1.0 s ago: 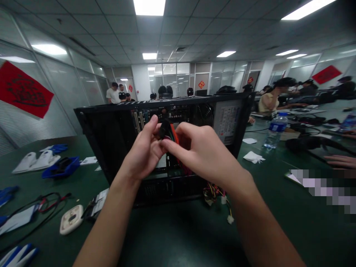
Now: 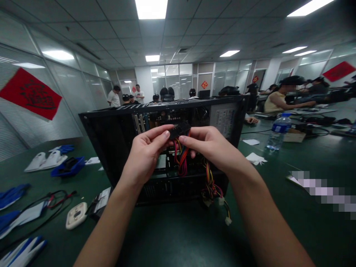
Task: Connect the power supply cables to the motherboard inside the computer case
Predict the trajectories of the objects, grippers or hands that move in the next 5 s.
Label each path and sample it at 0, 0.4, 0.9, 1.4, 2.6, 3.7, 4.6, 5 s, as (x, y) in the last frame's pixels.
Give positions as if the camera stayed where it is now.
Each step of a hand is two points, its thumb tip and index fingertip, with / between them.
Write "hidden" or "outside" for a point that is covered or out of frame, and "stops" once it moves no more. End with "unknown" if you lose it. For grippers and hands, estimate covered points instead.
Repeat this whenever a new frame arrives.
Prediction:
multicolored power cable bundle with black connector: (180, 141) (180, 140) (186, 135) (177, 142) (175, 161) (174, 161) (179, 160) (177, 160)
left hand: (173, 133)/(173, 126) (173, 134)/(172, 123) (185, 143)/(174, 118) (175, 143)/(177, 146) (171, 159)/(168, 164) (170, 158)/(169, 164) (178, 162)/(173, 169) (175, 161)/(168, 165)
right hand: (177, 138)/(178, 147) (178, 134)/(177, 143) (183, 128)/(180, 137) (178, 130)/(180, 140) (178, 150)/(180, 158) (176, 151)/(178, 159) (184, 151)/(182, 155) (181, 154)/(180, 157)

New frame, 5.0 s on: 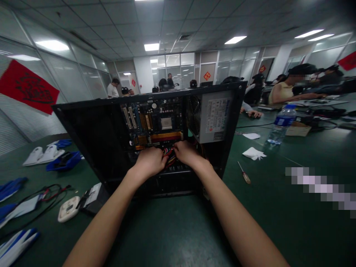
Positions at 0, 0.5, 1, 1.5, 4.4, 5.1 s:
left hand: (167, 157)/(160, 160) (167, 159)/(161, 161) (167, 157)/(160, 160) (166, 157)/(160, 159) (168, 157)/(166, 160) (173, 159)/(168, 167)
right hand: (174, 149)/(173, 152) (176, 150)/(175, 154) (176, 151)/(175, 154) (177, 150)/(176, 152) (176, 197)/(172, 189) (174, 165)/(175, 164)

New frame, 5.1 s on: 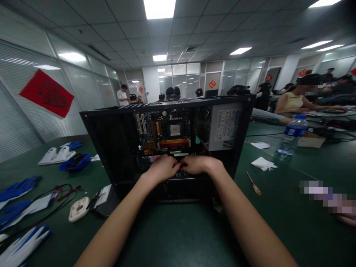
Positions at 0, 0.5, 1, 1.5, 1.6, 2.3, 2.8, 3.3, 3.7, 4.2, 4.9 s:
multicolored power cable bundle with black connector: (180, 165) (171, 159) (159, 152) (165, 161) (164, 156) (180, 145) (176, 146) (180, 148) (177, 145) (176, 138) (173, 146)
left hand: (181, 165)/(176, 173) (174, 152)/(175, 160) (149, 128)/(157, 133) (162, 129)/(166, 149) (157, 126)/(169, 144) (174, 140)/(177, 132) (168, 137)/(170, 129) (174, 140)/(175, 132) (171, 136)/(178, 142) (176, 145)/(176, 127) (173, 147)/(179, 147)
right hand: (183, 171)/(183, 170) (177, 153)/(175, 156) (175, 130)/(172, 138) (156, 164)/(167, 173) (157, 158)/(168, 170) (176, 141)/(183, 151) (175, 146)/(183, 155) (181, 149)/(183, 155) (178, 145)/(178, 149) (174, 141)/(175, 144) (170, 136)/(175, 142)

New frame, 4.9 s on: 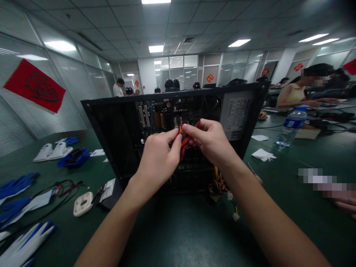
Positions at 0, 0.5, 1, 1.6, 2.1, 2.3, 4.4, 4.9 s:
multicolored power cable bundle with black connector: (183, 136) (180, 152) (180, 155) (181, 155) (179, 153) (179, 154) (177, 153) (177, 152)
left hand: (184, 137)/(188, 137) (179, 147)/(180, 153) (175, 151)/(174, 159) (174, 149)/(172, 154) (176, 149)/(174, 154) (176, 150)/(174, 155) (174, 147)/(173, 150) (176, 146)/(173, 148)
right hand: (182, 125)/(185, 133) (181, 140)/(185, 146) (180, 148)/(186, 153) (180, 147)/(186, 152) (182, 145)/(185, 154) (182, 145)/(184, 153) (178, 145)/(178, 148) (181, 146)/(180, 146)

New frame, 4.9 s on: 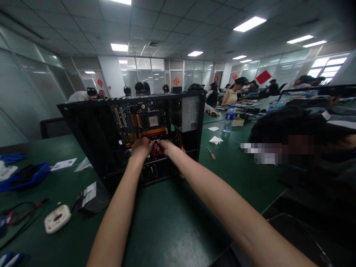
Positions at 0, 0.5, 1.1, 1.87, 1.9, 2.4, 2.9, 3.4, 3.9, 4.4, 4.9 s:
multicolored power cable bundle with black connector: (155, 148) (156, 147) (156, 147) (155, 147) (155, 147) (156, 147) (156, 147) (154, 150) (156, 150) (162, 152) (164, 153)
left hand: (153, 143)/(151, 145) (154, 143)/(152, 146) (153, 143)/(151, 146) (153, 143)/(151, 145) (153, 142)/(151, 145) (153, 142)/(151, 145) (153, 142)/(151, 146) (152, 145)/(154, 147) (153, 150)/(159, 150) (160, 146)/(160, 151) (163, 145)/(160, 152)
right hand: (157, 142)/(157, 142) (157, 142)/(158, 141) (158, 142)/(159, 141) (159, 142)/(156, 145) (159, 143)/(157, 145) (164, 144)/(162, 144) (164, 143)/(162, 144) (155, 144)/(156, 149) (156, 146)/(156, 150) (168, 158)/(169, 158) (169, 161)/(170, 162)

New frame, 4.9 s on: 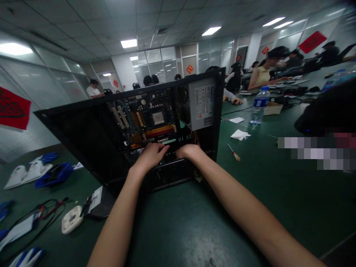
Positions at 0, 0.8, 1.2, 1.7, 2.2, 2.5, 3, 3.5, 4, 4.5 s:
multicolored power cable bundle with black connector: (171, 155) (159, 154) (150, 160) (151, 160) (166, 148) (174, 132) (170, 135) (168, 134) (168, 128) (165, 130)
left hand: (169, 147)/(167, 154) (143, 136)/(146, 136) (145, 159)/(151, 141) (152, 161)/(152, 163) (155, 132)/(159, 132) (163, 129)/(160, 122) (164, 129)/(163, 120) (159, 126)/(159, 119) (164, 128)/(160, 113) (164, 136)/(157, 116)
right hand: (178, 163)/(179, 164) (161, 120)/(161, 125) (164, 108)/(165, 118) (148, 134)/(151, 141) (153, 132)/(154, 132) (169, 111)/(169, 115) (169, 117)/(163, 122) (164, 129)/(156, 120) (165, 121)/(159, 109) (160, 123)/(155, 113)

